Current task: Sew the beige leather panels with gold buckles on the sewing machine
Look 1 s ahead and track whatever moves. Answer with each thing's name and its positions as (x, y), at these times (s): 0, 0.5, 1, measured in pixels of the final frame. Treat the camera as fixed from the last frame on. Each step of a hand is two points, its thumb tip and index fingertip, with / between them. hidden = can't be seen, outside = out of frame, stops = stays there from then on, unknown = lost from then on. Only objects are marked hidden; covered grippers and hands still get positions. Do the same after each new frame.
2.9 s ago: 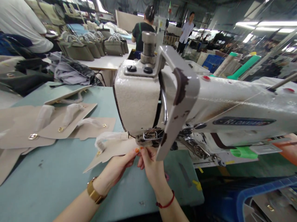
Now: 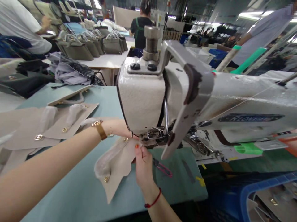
beige leather panel with gold buckles and wrapped handle: (118, 160) (124, 180) (138, 185)
right hand: (137, 146)/(135, 156) (139, 149)/(144, 162) (144, 148)/(147, 159)

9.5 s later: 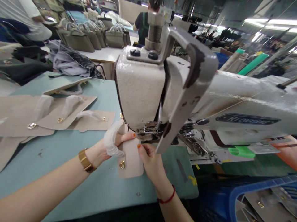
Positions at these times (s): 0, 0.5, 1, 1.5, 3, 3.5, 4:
beige leather panel with gold buckles and wrapped handle: (129, 146) (128, 144) (129, 143) (131, 149) (130, 143) (125, 138) (127, 139)
left hand: (137, 134)/(138, 127) (137, 132)/(137, 124) (136, 133)/(137, 123) (140, 140)/(133, 131) unknown
right hand: (139, 145)/(137, 156) (140, 143)/(140, 154) (140, 146)/(138, 155) (152, 143)/(148, 150) (143, 142)/(143, 154) (140, 148)/(135, 156) (139, 154)/(136, 163)

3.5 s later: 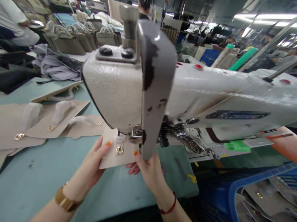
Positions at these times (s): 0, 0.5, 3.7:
beige leather panel with gold buckles and wrapped handle: (120, 142) (121, 143) (100, 147)
left hand: (115, 142)/(117, 134) (129, 155)/(127, 166) (122, 159)/(126, 144)
right hand: (135, 151)/(131, 160) (134, 157)/(132, 166) (133, 145)/(137, 158)

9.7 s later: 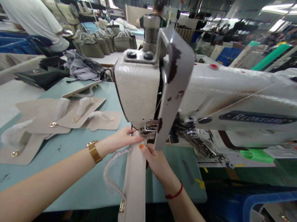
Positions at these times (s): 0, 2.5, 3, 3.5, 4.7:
beige leather panel with gold buckles and wrapped handle: (133, 182) (101, 186) (104, 175) (106, 166) (131, 128)
beige leather panel with gold buckles and wrapped handle: (102, 120) (102, 120) (101, 120) (93, 150) (109, 168)
left hand: (145, 138)/(146, 134) (116, 154)/(112, 138) (82, 129)/(84, 115) (92, 155)/(98, 152) (99, 181)/(106, 172)

